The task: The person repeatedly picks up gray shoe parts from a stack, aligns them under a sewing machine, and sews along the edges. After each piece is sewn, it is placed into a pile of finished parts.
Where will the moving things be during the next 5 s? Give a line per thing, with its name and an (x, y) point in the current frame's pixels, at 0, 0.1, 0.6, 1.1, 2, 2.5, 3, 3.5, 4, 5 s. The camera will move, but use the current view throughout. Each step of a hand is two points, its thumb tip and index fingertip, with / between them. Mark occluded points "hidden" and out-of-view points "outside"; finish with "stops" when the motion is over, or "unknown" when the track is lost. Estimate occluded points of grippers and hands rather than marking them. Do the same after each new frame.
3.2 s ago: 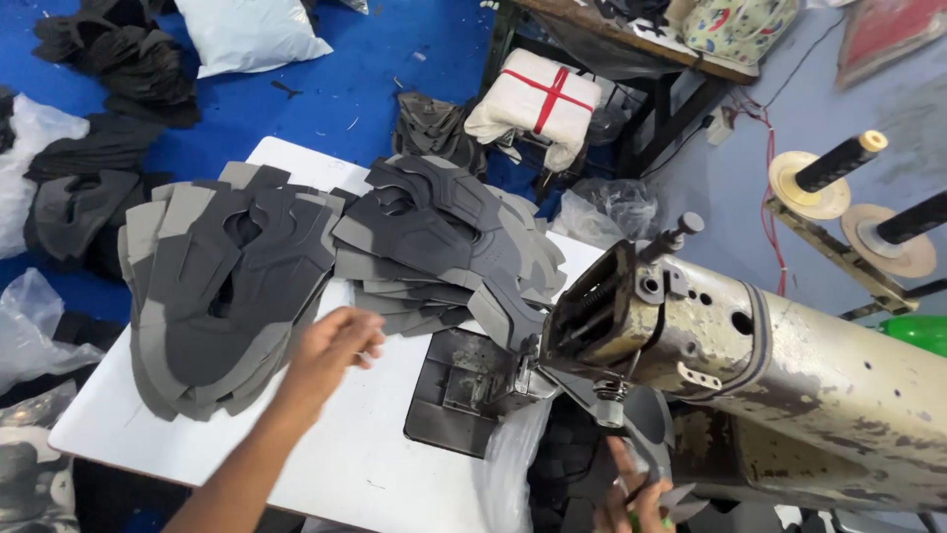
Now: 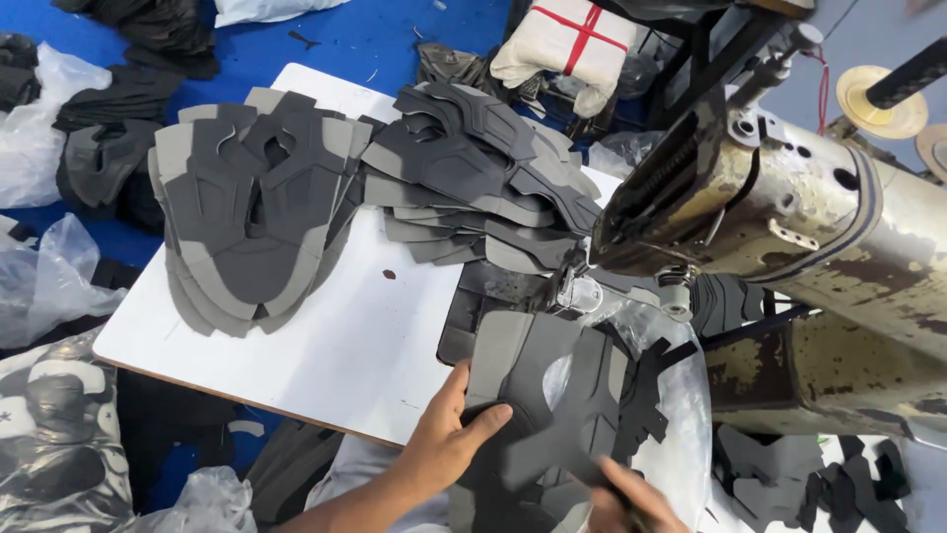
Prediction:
green-handled thread snips: hidden (598, 472) (569, 468) (560, 463) (579, 443) (573, 444) (569, 449) (590, 455) (590, 457) (605, 515)
gray and black shoe upper: (545, 422) (547, 416) (547, 423) (539, 423) (522, 423) (526, 422) (522, 426) (520, 427) (522, 425) (563, 439)
dark Y-shaped overlay piece: hidden (505, 441) (504, 398) (502, 384) (486, 370) (495, 374) (490, 380) (476, 374) (481, 376) (533, 421)
left hand: (506, 409)/(498, 362) (499, 414)/(499, 367) (480, 441)/(490, 366) (495, 415)/(485, 362) (475, 385)/(475, 370) (483, 393)/(483, 378) (493, 408)/(493, 398) (495, 404)/(490, 396) (499, 408)/(492, 397) (542, 407)/(545, 378)

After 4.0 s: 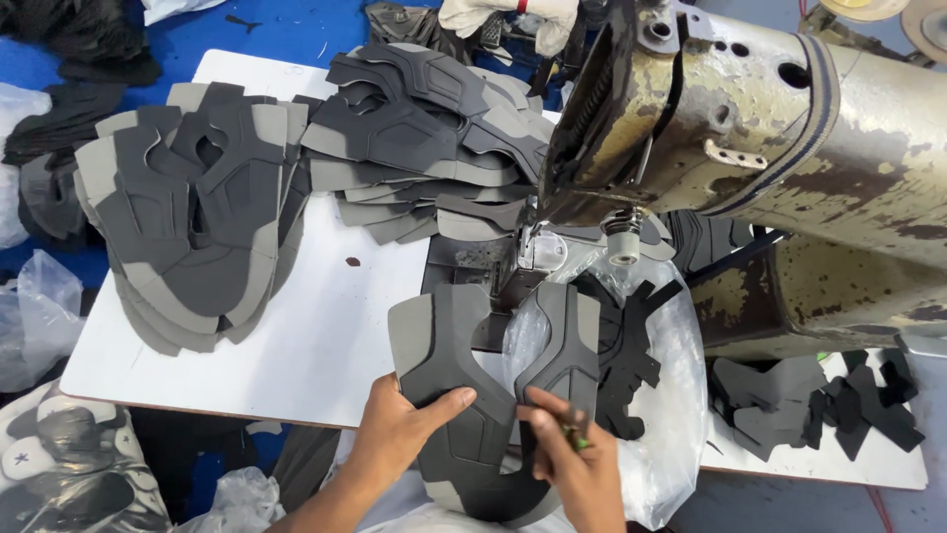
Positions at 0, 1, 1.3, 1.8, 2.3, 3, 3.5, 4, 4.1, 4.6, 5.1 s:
green-handled thread snips: (574, 431) (597, 488) (599, 489) (602, 479) (602, 423) (601, 413) (601, 392) (600, 344) (599, 333) (563, 320) (565, 324)
gray and black shoe upper: (500, 407) (539, 417) (537, 417) (541, 417) (537, 371) (534, 356) (528, 348) (522, 330) (520, 322) (480, 319) (477, 321)
dark Y-shaped overlay piece: (450, 363) (503, 404) (505, 407) (512, 401) (518, 345) (518, 324) (517, 312) (517, 286) (516, 278) (502, 260) (502, 255)
left hand: (466, 395)/(462, 384) (494, 393)/(493, 362) (489, 395)/(482, 375) (498, 359)/(497, 342) (510, 284)/(506, 277) (509, 258)/(507, 255) (493, 303)/(486, 277) (492, 273)/(482, 239) (490, 263)/(484, 224) (498, 227)/(496, 197) (500, 274)/(481, 224)
right hand: (543, 414)/(536, 395) (547, 455)/(555, 448) (550, 459)/(559, 449) (553, 454)/(558, 443) (555, 409)/(561, 396) (552, 390)/(557, 380) (553, 374)/(558, 363) (550, 335)/(558, 326) (550, 328)/(557, 320) (519, 310)/(534, 306) (522, 314)/(534, 303)

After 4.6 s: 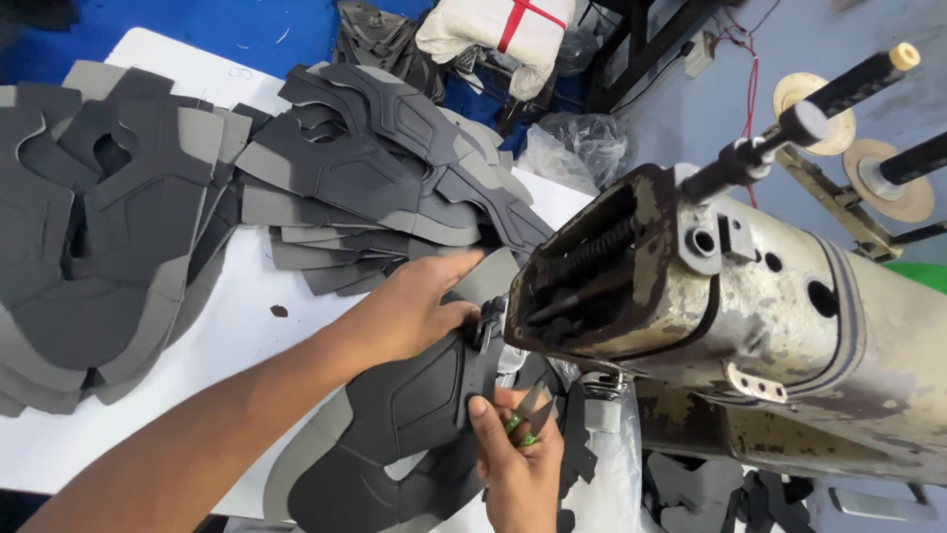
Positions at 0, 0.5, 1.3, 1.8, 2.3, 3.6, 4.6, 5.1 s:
green-handled thread snips: (525, 422) (527, 425) (525, 390) (641, 495) outside (640, 514) (406, 404) outside
gray and black shoe upper: (436, 415) (433, 418) (419, 392) (505, 420) (507, 430) (507, 396) (530, 438) (530, 438)
gray and black shoe upper: (491, 200) (491, 200) (491, 200) (491, 200) (491, 200) (499, 225) (269, 84) (409, 168)
dark Y-shaped overlay piece: (471, 348) (467, 341) (472, 304) (474, 321) (479, 332) (426, 318) (336, 427) (336, 427)
left hand: (474, 316)/(477, 279) (471, 379)/(456, 311) (461, 346)/(490, 290) (478, 354)/(454, 306) (478, 347)/(455, 306) (480, 271)/(466, 214) (330, 235)/(242, 152) (462, 334)/(464, 280)
right hand: (480, 403)/(495, 398) (482, 407)/(495, 393) (484, 363)/(488, 368) (612, 456)/(640, 441) (559, 493)/(646, 452) (605, 479)/(631, 464) (355, 386)/(406, 381) (431, 513)/(463, 451)

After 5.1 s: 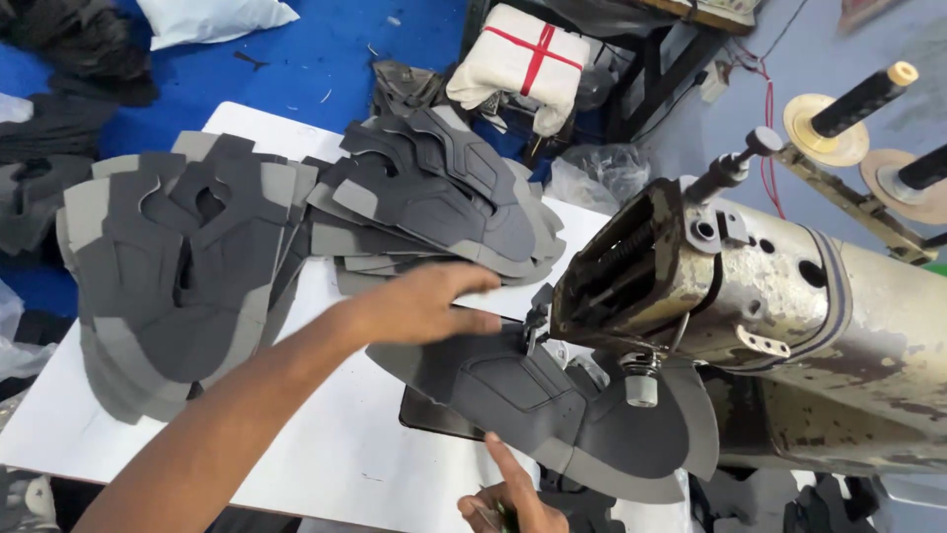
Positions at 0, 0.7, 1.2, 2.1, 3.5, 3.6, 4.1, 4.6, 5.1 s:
green-handled thread snips: (503, 515) (592, 432) (600, 394) hidden (599, 392) (601, 385) (606, 395) (587, 418) (581, 408)
gray and black shoe upper: (555, 400) (539, 381) (536, 363) (531, 352) (573, 355) (572, 355) (575, 356) (607, 374) (531, 306)
left hand: (493, 323)/(492, 281) (508, 402)/(501, 341) (517, 376)/(495, 311) (513, 355)/(505, 323) (530, 362)/(525, 293) (529, 365)/(506, 336) (514, 358)/(512, 370) (511, 350)/(500, 363) (507, 330)/(500, 345)
right hand: (475, 495)/(500, 437) (549, 413)/(573, 374) (560, 379)/(575, 358) (574, 356)/(564, 355) (566, 370)/(567, 353) (568, 369)/(566, 351) (568, 372)/(569, 351) (552, 388)/(561, 364) (559, 392)/(569, 361)

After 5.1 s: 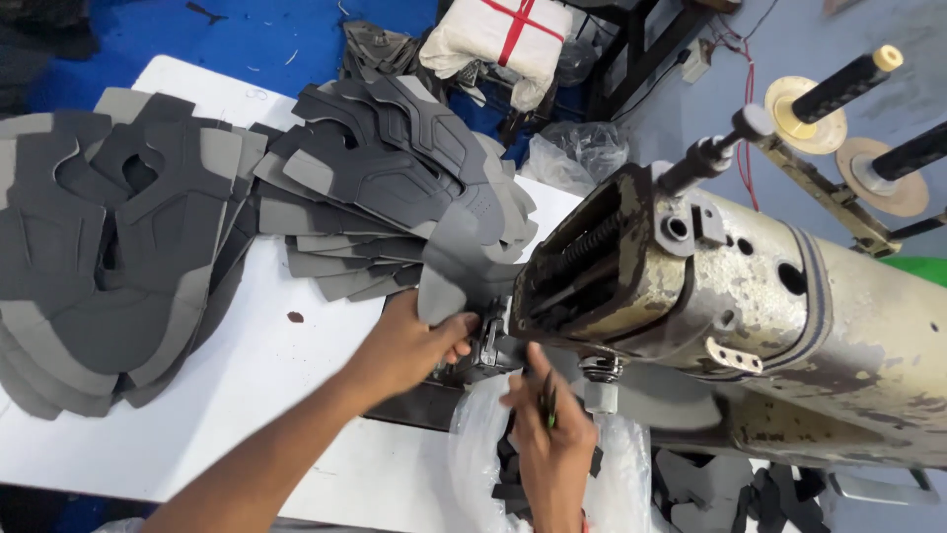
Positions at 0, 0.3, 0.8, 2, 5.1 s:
green-handled thread snips: (547, 404) (535, 491) (601, 487) (572, 497) hidden
gray and black shoe upper: (496, 296) (477, 284) (458, 248) stops
gray and black shoe upper: (112, 249) (112, 249) (112, 249) (112, 249) (301, 461)
left hand: (470, 319)/(464, 334) (481, 334)/(479, 345) (457, 391)/(454, 389) (449, 248)/(465, 277) outside/(202, 490)
right hand: (524, 386)/(538, 352) (512, 470)/(510, 449) (580, 472)/(596, 455) (565, 489)/(570, 479) unknown

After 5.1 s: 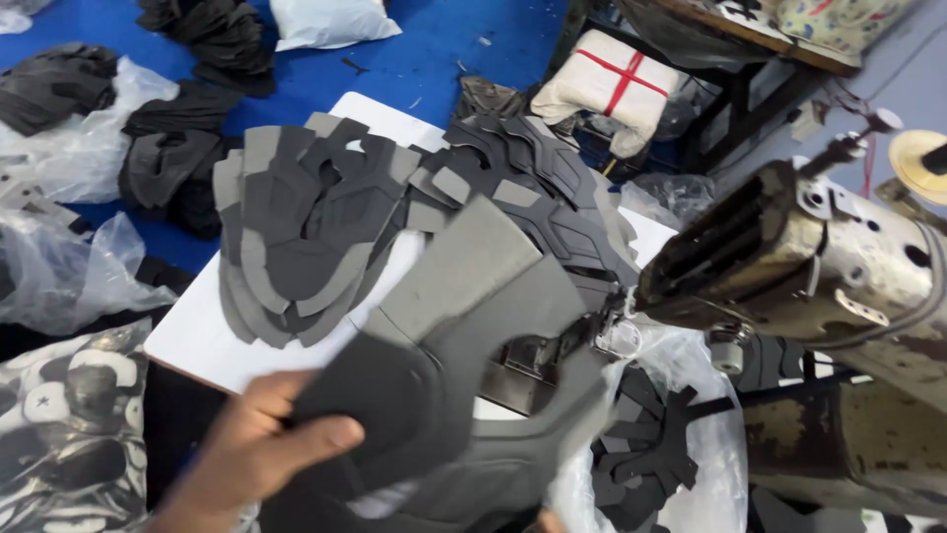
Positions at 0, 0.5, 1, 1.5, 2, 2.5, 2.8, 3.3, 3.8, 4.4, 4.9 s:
green-handled thread snips: hidden hidden hidden (632, 503) (625, 495) (654, 510) (638, 503) (641, 504) (712, 518) (632, 489) (630, 488)
gray and black shoe upper: (444, 385) (603, 461) (617, 460) (608, 463) (608, 463) (590, 460) stops
dark Y-shaped overlay piece: hidden hidden outside (577, 421) (576, 417) (554, 408) (553, 403) (552, 399) (545, 394) (552, 400) (551, 407)
left hand: (350, 429)/(370, 395) (569, 445)/(573, 424) (572, 449)/(573, 412) (565, 469)/(564, 405) (568, 458)/(563, 422) (545, 436)/(547, 417) (548, 427)/(545, 417) (541, 425)/(541, 421) (530, 419)/(534, 411) (542, 425)/(544, 411) (537, 447)/(539, 424)

